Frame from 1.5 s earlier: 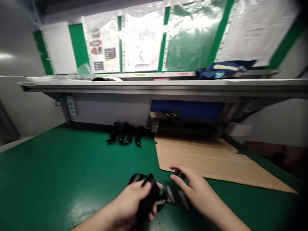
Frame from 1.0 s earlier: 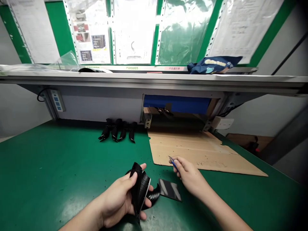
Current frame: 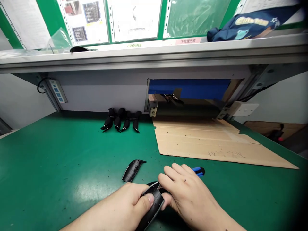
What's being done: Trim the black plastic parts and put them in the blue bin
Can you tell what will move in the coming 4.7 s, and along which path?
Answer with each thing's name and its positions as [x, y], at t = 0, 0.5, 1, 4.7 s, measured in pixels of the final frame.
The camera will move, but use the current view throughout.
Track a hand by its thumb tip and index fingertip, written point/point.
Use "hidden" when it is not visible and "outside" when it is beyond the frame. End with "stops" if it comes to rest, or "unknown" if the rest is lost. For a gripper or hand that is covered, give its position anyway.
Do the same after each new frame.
blue utility knife: [196, 171] [194, 176] [195, 171] outside
pair of large black plastic shells: [151, 205] [153, 209] [146, 193] hidden
left hand: [155, 194]/[163, 212] [157, 197]/[163, 214] [148, 177]/[147, 166] unknown
right hand: [157, 194]/[169, 192] [159, 199]/[171, 203] [157, 192]/[164, 184] outside/[297, 210]

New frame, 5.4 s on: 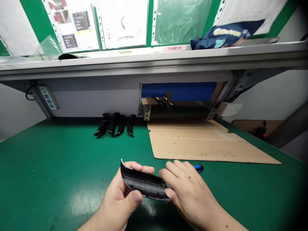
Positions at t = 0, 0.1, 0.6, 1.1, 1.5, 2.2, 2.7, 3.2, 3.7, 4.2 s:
blue utility knife: [197, 168] [193, 171] [193, 171] [200, 177] [192, 181] [177, 189] [162, 196] [163, 202] [174, 187] [200, 180]
small curved black plastic shell: [143, 184] [151, 199] [145, 185] [145, 187] [145, 186] [110, 161] [126, 166] [134, 176] [130, 178] [126, 180]
small curved black plastic shell: hidden [130, 170] [130, 170] [130, 170] [130, 170] [130, 170] [135, 175] [149, 186] [146, 176] [144, 180]
left hand: [141, 194]/[142, 172] [144, 206]/[147, 180] [140, 192]/[140, 170] [142, 194]/[144, 178] [141, 191]/[142, 176] [113, 149]/[119, 150] [133, 169]/[131, 172] [148, 177]/[144, 179] [145, 183]/[143, 168] [140, 188]/[137, 168]
right hand: [163, 193]/[164, 186] [162, 184]/[166, 188] [169, 207]/[160, 182] [161, 196]/[169, 194] [173, 205]/[168, 198] [177, 193]/[162, 190] [148, 196]/[154, 196] [152, 200]/[159, 207] [158, 184]/[163, 190] [163, 200]/[164, 191]

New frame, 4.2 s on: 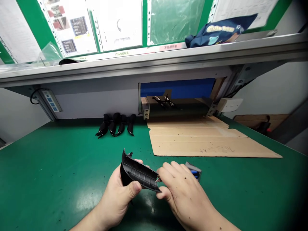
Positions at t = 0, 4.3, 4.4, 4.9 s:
blue utility knife: [193, 173] [195, 156] [193, 160] [165, 200]
black plastic sprue with molded parts: [164, 102] [184, 112] [174, 124] [111, 163]
left hand: [137, 183]/[136, 165] [141, 165]/[137, 154] [136, 156]/[133, 151] [118, 156]/[123, 147]
right hand: [158, 192]/[161, 186] [181, 129]/[180, 138] [178, 153]/[182, 164] [180, 180]/[167, 168]

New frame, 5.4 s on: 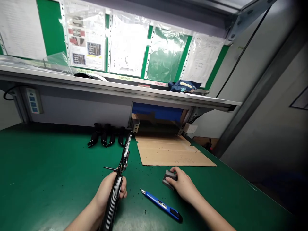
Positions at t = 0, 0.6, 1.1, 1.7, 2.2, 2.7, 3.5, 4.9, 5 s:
red and gray square pad: [170, 178] [142, 165] [137, 171] [138, 173] [142, 160] [150, 164] [154, 168] stops
black plastic sprue with molded parts: [119, 175] [117, 176] [123, 176] [124, 177] [124, 178] [125, 181] [130, 188] [130, 164] [128, 164]
left hand: [122, 172]/[123, 183] [122, 170]/[124, 185] [126, 175]/[126, 197] [125, 175]/[127, 195] [127, 175]/[134, 193] [127, 174]/[122, 202] [129, 185]/[122, 189] [125, 165]/[122, 175] [125, 163]/[119, 173]
right hand: [168, 176]/[171, 173] [142, 162]/[139, 156] [137, 178]/[133, 168] [137, 178]/[132, 170] [146, 167]/[140, 163] [145, 164]/[142, 163] [152, 161]/[149, 157] [138, 168]/[138, 162] [136, 174]/[137, 173]

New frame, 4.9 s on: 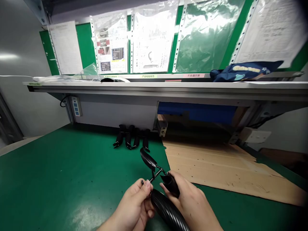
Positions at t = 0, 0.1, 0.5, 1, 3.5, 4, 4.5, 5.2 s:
blue utility knife: [184, 222] [184, 222] [184, 222] [184, 222] [184, 222] [184, 222] [189, 215] [211, 206]
black plastic sprue with molded parts: [156, 178] [154, 177] [144, 183] [154, 208] hidden hidden hidden hidden
pair of large black plastic shells: hidden hidden hidden hidden hidden [142, 199] [150, 198] outside
left hand: [150, 179]/[147, 190] [150, 176]/[144, 187] [133, 166]/[129, 179] [150, 190]/[145, 200] [136, 163]/[133, 155] [147, 179]/[155, 181] [148, 180]/[153, 177] [171, 221]/outside
right hand: [167, 185]/[166, 177] [165, 193]/[166, 191] [168, 220]/[159, 194] [180, 213]/[174, 213] unknown

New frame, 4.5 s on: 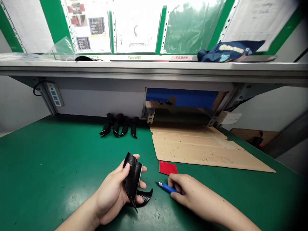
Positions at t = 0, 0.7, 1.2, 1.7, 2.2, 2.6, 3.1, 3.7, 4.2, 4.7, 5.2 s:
blue utility knife: [167, 188] [186, 179] [188, 183] [189, 187] [190, 182] [190, 179] [192, 184] [194, 182] [195, 181] [197, 186] hidden
pair of large black plastic shells: [132, 178] [146, 208] [146, 213] [147, 218] [153, 212] [143, 194] [144, 200] [150, 205] [147, 200] [147, 204] [149, 203]
left hand: [130, 163]/[137, 159] [151, 196]/[153, 219] [152, 201]/[156, 222] [147, 205]/[153, 221] [152, 200]/[153, 216] [146, 183]/[149, 188] [148, 182]/[148, 190] [150, 191]/[148, 203] [150, 187]/[150, 187] [148, 190]/[148, 201] [148, 188]/[148, 200]
right hand: [174, 192]/[174, 192] [164, 198]/[156, 183] [156, 203]/[164, 205] [153, 205]/[162, 211] [167, 200]/[167, 213] [157, 201]/[157, 186] [153, 193]/[162, 197] [156, 209]/[165, 219] [154, 198]/[166, 197] [158, 196]/[164, 202] [158, 202]/[171, 215]

